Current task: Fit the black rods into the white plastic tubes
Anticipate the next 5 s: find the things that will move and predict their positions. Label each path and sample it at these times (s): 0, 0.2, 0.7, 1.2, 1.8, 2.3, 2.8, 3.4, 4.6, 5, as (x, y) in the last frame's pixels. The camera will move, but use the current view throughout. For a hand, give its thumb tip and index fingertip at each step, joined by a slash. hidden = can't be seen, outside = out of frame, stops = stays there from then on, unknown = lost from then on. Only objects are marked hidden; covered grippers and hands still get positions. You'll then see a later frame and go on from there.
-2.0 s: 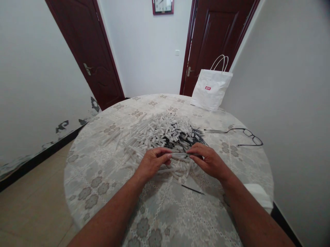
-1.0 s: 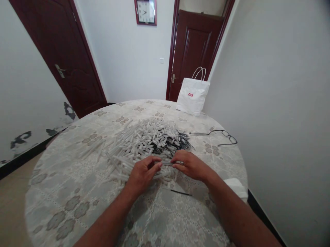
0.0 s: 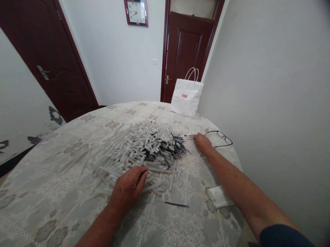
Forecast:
white plastic pen tube: hidden hidden hidden hidden hidden hidden (141, 173) (139, 180) (137, 182) (145, 191)
thin black rod: hidden hidden hidden hidden hidden hidden hidden (179, 153) (152, 172) (156, 178)
left hand: (146, 175)/(148, 172) (146, 175)/(149, 172) (145, 175)/(148, 171) (147, 178)/(149, 173) (146, 185)/(149, 179) (151, 194)/(150, 191) (144, 171)/(144, 172) (141, 168)/(142, 164) (150, 175)/(154, 175) (155, 184)/(159, 183)
right hand: (196, 140)/(196, 140) (194, 139)/(194, 139) (196, 139)/(195, 140) (183, 163)/(182, 161) (177, 160)/(178, 156) (180, 157)/(181, 155) (182, 157)/(182, 152) (184, 160)/(179, 153) (155, 188)/(149, 166) (163, 173)/(161, 163)

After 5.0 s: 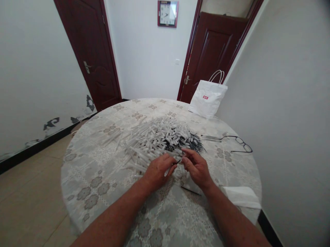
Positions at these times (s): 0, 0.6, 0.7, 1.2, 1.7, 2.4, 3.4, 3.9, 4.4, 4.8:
white plastic pen tube: (168, 170) (162, 147) (161, 147) (162, 148) (162, 147) (169, 150) (160, 147) (158, 147) (157, 146) (154, 146)
thin black rod: (177, 162) (195, 150) (194, 150) (192, 151) (193, 151) (183, 153) hidden hidden hidden hidden
left hand: (176, 167)/(179, 167) (161, 146)/(164, 145) (160, 145)/(164, 145) (161, 146)/(165, 145) (161, 146)/(164, 145) (165, 149)/(169, 148) (158, 146)/(161, 147) (157, 145)/(160, 147) (156, 144)/(159, 146) (154, 143)/(157, 145)
right hand: (184, 160)/(182, 151) (202, 148)/(202, 148) (202, 149)/(202, 149) (199, 149)/(200, 149) (200, 150)/(200, 149) (189, 156)/(185, 153) (184, 173)/(181, 171) (182, 175)/(180, 173) (184, 156)/(180, 153) (174, 151)/(175, 148)

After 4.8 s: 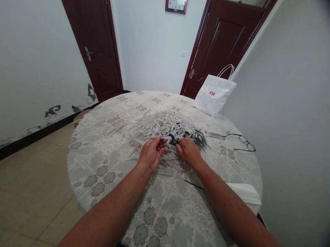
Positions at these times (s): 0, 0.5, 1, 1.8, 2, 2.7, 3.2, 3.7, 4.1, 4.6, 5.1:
white plastic pen tube: (160, 139) (160, 139) (169, 141) (176, 143) (175, 143) (176, 143) (176, 145) (176, 146) (175, 145) (177, 145) (178, 146)
left hand: (160, 136)/(163, 138) (161, 136)/(163, 139) (169, 138)/(170, 140) (175, 141)/(175, 143) (174, 141)/(174, 142) (175, 141)/(175, 142) (176, 142)/(176, 144) stops
right hand: (178, 145)/(179, 142) (180, 149)/(179, 148) (190, 147)/(186, 150) (188, 149)/(186, 146) (186, 150)/(185, 147) (186, 150)/(185, 148) (187, 150)/(186, 152) (188, 151)/(186, 151) (187, 151)/(186, 150) (189, 150)/(187, 153) (190, 148)/(189, 156)

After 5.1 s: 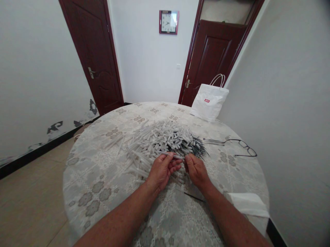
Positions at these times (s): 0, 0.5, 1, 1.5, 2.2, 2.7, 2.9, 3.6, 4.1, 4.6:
white plastic pen tube: (175, 156) (175, 155) (177, 155) (176, 156) (177, 156) (177, 156) (178, 157) (193, 149) (190, 151) (184, 151)
left hand: (174, 154)/(174, 155) (173, 153)/(174, 155) (174, 153)/(174, 155) (175, 153)/(175, 156) (176, 154)/(175, 156) (175, 154)/(175, 156) (176, 154)/(176, 156) (165, 156)/(166, 150) (165, 156)/(166, 153) (166, 151)/(167, 149)
right hand: (187, 158)/(187, 166) (185, 160)/(185, 164) (188, 158)/(186, 163) (186, 159)/(187, 168) (186, 158)/(187, 167) (186, 159)/(186, 167) (185, 160)/(184, 162) (205, 150)/(203, 149) (201, 151)/(200, 150) (199, 152)/(198, 151)

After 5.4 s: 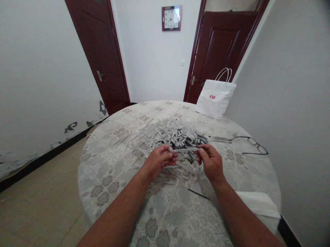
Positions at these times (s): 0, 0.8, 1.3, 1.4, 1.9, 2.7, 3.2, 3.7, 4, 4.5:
white plastic pen tube: (186, 150) (179, 149) (176, 150) (175, 150) (180, 151) (218, 140) (215, 137) (214, 143) stops
left hand: (174, 154)/(172, 152) (171, 148)/(170, 147) (169, 148)/(169, 146) (169, 147)/(169, 146) (173, 150)/(172, 149) (174, 151)/(174, 154) (173, 150)/(173, 154) (170, 151)/(171, 152) (172, 159)/(175, 157) (175, 161)/(177, 159)
right hand: (201, 149)/(199, 148) (198, 152)/(197, 150) (192, 153)/(192, 152) (191, 152)/(191, 152) (187, 157)/(185, 155) (227, 144)/(227, 145) (223, 142)/(223, 142) (219, 147)/(218, 146) (198, 160)/(202, 159) (195, 160)/(196, 157)

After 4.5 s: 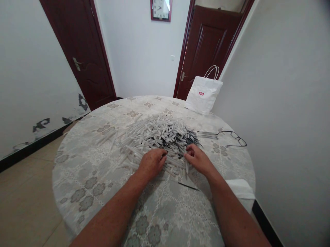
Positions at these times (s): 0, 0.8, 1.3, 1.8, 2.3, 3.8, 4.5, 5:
white plastic pen tube: hidden (170, 150) (166, 150) (172, 147) (170, 157) (162, 147) stops
thin black rod: (188, 186) (188, 186) (188, 186) (188, 186) (188, 186) (183, 148) (177, 146) hidden
left hand: (166, 157)/(167, 155) (165, 147)/(167, 148) (160, 144)/(158, 136) (163, 146)/(163, 146) (173, 162)/(172, 161) (162, 145)/(160, 146) stops
right hand: (184, 155)/(186, 152) (176, 156)/(173, 155) (173, 161)/(171, 155) (184, 147)/(182, 146) (189, 147)/(187, 139) (186, 150)/(186, 148) (186, 148)/(182, 145) (191, 151)/(189, 147)

